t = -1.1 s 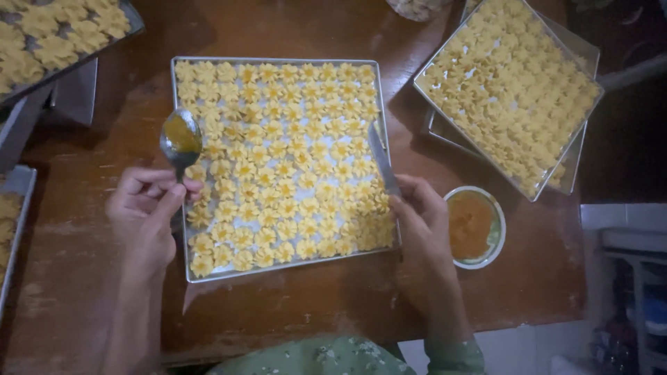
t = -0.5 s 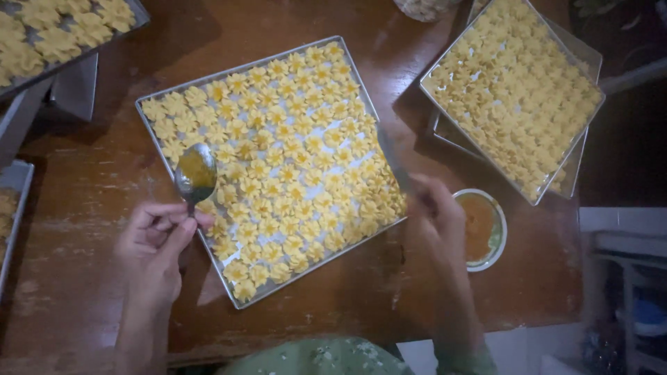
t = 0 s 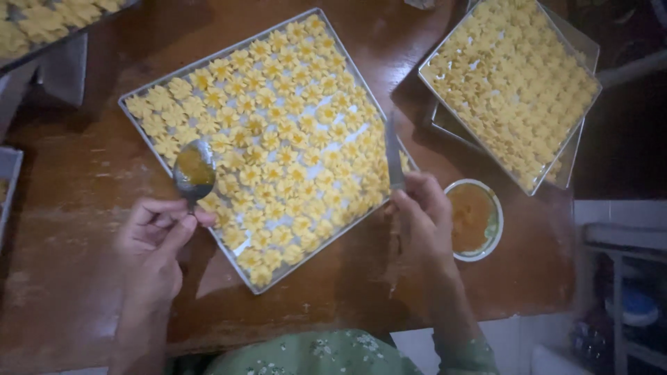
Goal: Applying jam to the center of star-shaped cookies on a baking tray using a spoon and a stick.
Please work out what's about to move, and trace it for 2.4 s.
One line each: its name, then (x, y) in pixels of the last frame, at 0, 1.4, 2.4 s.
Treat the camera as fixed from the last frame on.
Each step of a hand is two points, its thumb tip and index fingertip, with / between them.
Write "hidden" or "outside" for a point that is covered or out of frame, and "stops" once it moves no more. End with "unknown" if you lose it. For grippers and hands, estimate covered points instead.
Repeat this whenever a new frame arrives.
square metal baking tray of star-shaped cookies: (271, 146) (281, 89) (281, 89)
metal spoon with jam: (193, 191) (306, 184) (215, 166)
metal table knife: (397, 179) (389, 133) (291, 169)
left hand: (191, 218)/(181, 210) (299, 204)/(294, 199) (211, 186)/(209, 184)
right hand: (396, 194)/(395, 184) (388, 150)/(388, 139) (327, 174)/(304, 168)

